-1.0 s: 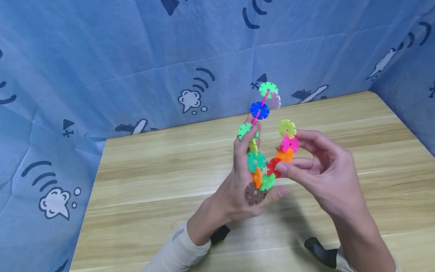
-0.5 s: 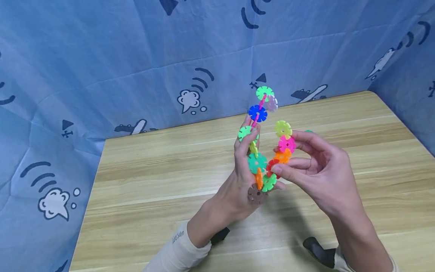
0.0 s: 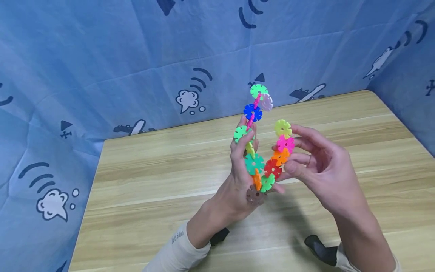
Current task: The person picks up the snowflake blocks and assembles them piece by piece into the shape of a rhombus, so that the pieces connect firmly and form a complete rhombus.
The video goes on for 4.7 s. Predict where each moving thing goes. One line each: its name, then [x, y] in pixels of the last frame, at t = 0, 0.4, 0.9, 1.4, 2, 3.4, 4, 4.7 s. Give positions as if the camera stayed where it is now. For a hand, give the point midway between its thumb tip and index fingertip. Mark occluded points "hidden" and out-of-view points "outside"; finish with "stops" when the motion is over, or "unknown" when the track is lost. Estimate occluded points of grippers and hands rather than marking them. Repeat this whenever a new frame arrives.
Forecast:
multicolored snowflake block assembly: [262, 151] [271, 154] [281, 155] [273, 154] [260, 162] [256, 162] [253, 164] [257, 168]
left hand: [278, 159] [287, 172] [287, 176] [260, 144] [257, 138] [249, 134] [244, 131] [250, 134]
right hand: [290, 146] [293, 138] [297, 133] [288, 133] [270, 144] [271, 145] [273, 144] [314, 131]

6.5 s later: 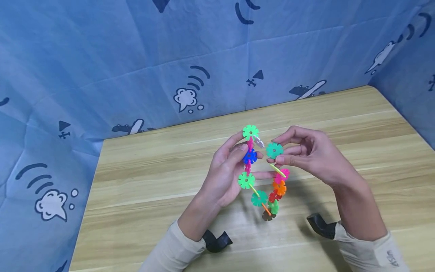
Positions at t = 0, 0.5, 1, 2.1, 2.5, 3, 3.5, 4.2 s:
teal snowflake block: [275, 150] [271, 154] [266, 151] [264, 151] [264, 150] [263, 151] stops
right hand: [283, 155] [280, 157] [273, 152] [270, 151] [269, 151] [267, 151] [263, 150] [264, 148]

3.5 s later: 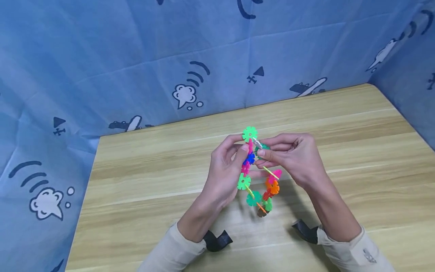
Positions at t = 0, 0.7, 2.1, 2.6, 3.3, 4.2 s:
multicolored snowflake block assembly: [258, 174] [258, 172] [256, 163] [257, 163] [258, 167] [255, 151]
teal snowflake block: [262, 150] [262, 148] [253, 138] [257, 139] [259, 144] [256, 131]
left hand: [258, 141] [256, 139] [244, 129] [247, 130] [251, 135] [247, 138]
right hand: [264, 149] [265, 146] [276, 159] [278, 157] [278, 159] [276, 146]

